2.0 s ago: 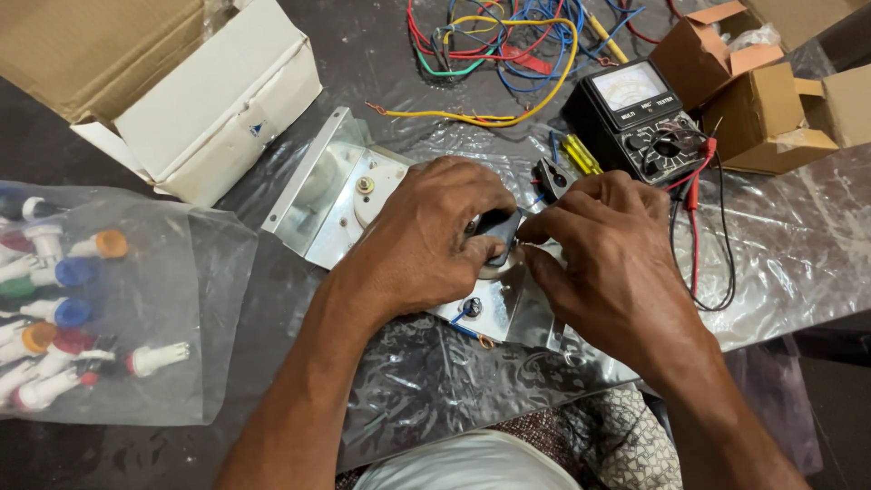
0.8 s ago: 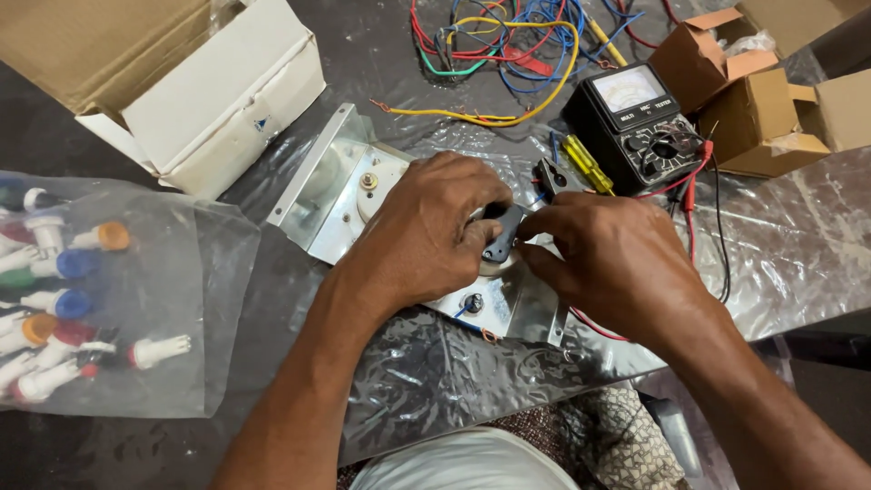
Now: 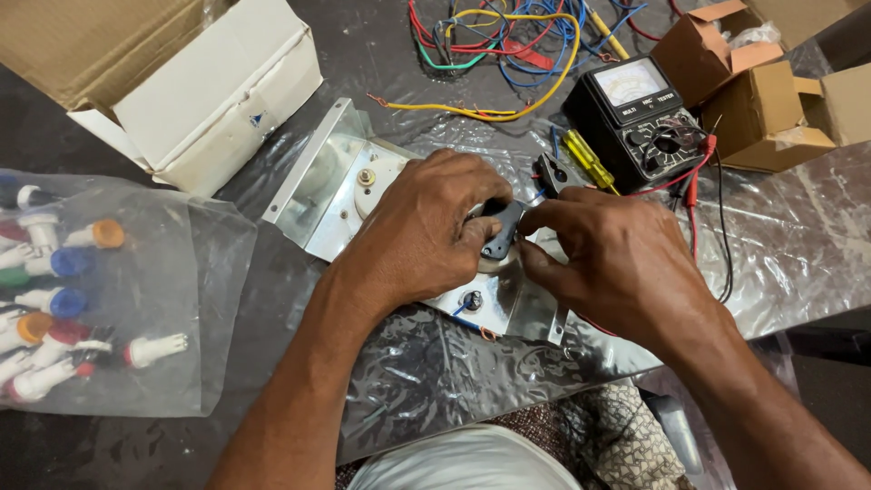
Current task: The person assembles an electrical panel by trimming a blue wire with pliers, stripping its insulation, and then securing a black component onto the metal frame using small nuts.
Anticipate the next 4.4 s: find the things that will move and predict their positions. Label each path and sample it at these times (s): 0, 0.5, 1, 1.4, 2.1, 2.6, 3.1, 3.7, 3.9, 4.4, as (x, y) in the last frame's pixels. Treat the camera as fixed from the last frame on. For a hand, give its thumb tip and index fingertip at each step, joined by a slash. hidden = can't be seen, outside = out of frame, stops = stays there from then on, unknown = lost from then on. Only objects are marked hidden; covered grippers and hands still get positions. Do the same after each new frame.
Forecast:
short blue wire with copper loop: (465, 320) (465, 320) (465, 320) (482, 293) (509, 251) (513, 249) (516, 248) (516, 248) (513, 253) (515, 259)
small metal washer: (517, 235) (550, 220) (598, 245) (586, 258) (575, 251) (563, 247) (551, 249) stops
left hand: (492, 227)/(502, 204) (491, 219)/(499, 195) (418, 340)/(432, 302) (471, 307)/(481, 291) (501, 271)/(502, 282) (513, 271)/(509, 279) (520, 277)/(517, 285) (501, 290)/(519, 275) (504, 298)/(522, 283) (522, 298)/(521, 277)
right hand: (525, 255)/(528, 227) (568, 236)/(563, 219) (623, 248)/(606, 238) (610, 262)/(598, 248) (589, 259)/(582, 251) (572, 260)/(571, 246) (559, 265)/(556, 253) (554, 265)/(552, 253) (555, 265)/(552, 252) (560, 261)/(557, 244)

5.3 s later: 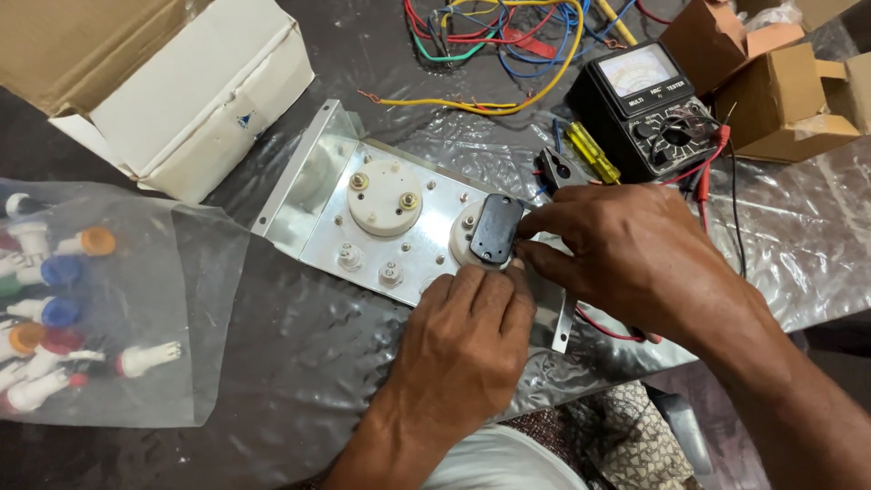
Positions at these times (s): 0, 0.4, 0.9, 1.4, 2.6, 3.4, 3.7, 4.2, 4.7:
small metal nut: hidden hidden hidden (613, 227) (536, 221) (522, 240) stops
right hand: (526, 259)/(523, 228) (641, 168)/(623, 179) (669, 205)/(636, 213) (667, 234)/(617, 222) (557, 240)/(549, 218) (535, 253)/(533, 229) stops

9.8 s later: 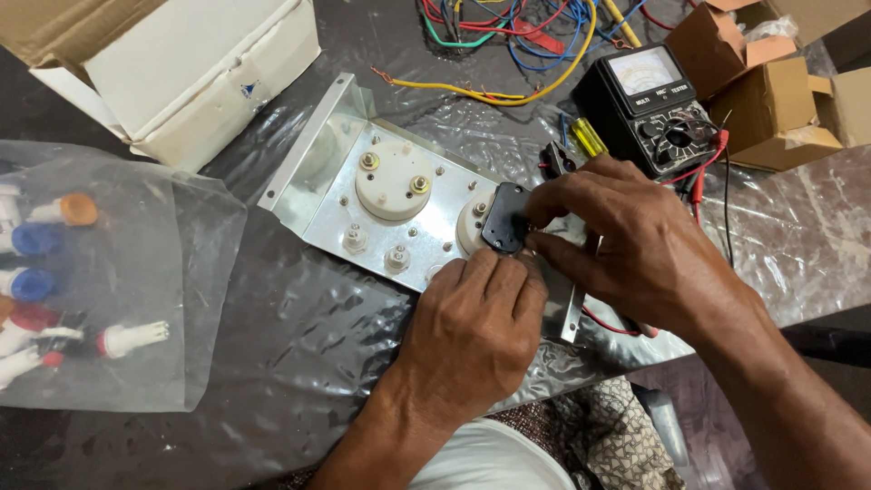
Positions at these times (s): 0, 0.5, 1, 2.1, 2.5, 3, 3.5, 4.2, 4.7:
right hand: (543, 245)/(537, 216) (542, 243)/(550, 164) (540, 244)/(544, 182) (543, 243)/(536, 214) (555, 239)/(546, 213) (583, 244)/(580, 195) (579, 253)/(590, 197) (546, 245)/(558, 188) (536, 234)/(540, 192)

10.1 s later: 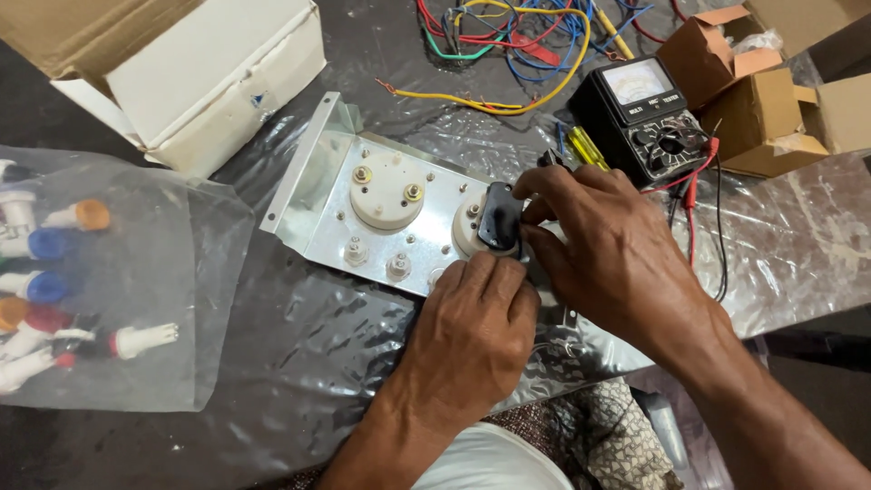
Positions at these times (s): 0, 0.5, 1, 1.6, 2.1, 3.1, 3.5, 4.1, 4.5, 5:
pink-handled pliers: (550, 159) (550, 159) (606, 244) (752, 337) (813, 242) (645, 179) (639, 182) (639, 190) (636, 183) (637, 179)
short blue wire with copper loop: (520, 253) (519, 254) (528, 262) (527, 269) stops
left hand: (516, 309)/(515, 292) (518, 304)/(518, 289) (525, 317)/(529, 294) (758, 294)/(796, 239) (782, 322)/(774, 222) (532, 293)/(495, 191) (524, 292)/(495, 188) (529, 288)/(495, 183) stops
right hand: (525, 232)/(528, 195) (650, 196)/(663, 174) (617, 298)/(633, 262) (795, 348)/(703, 320) unknown

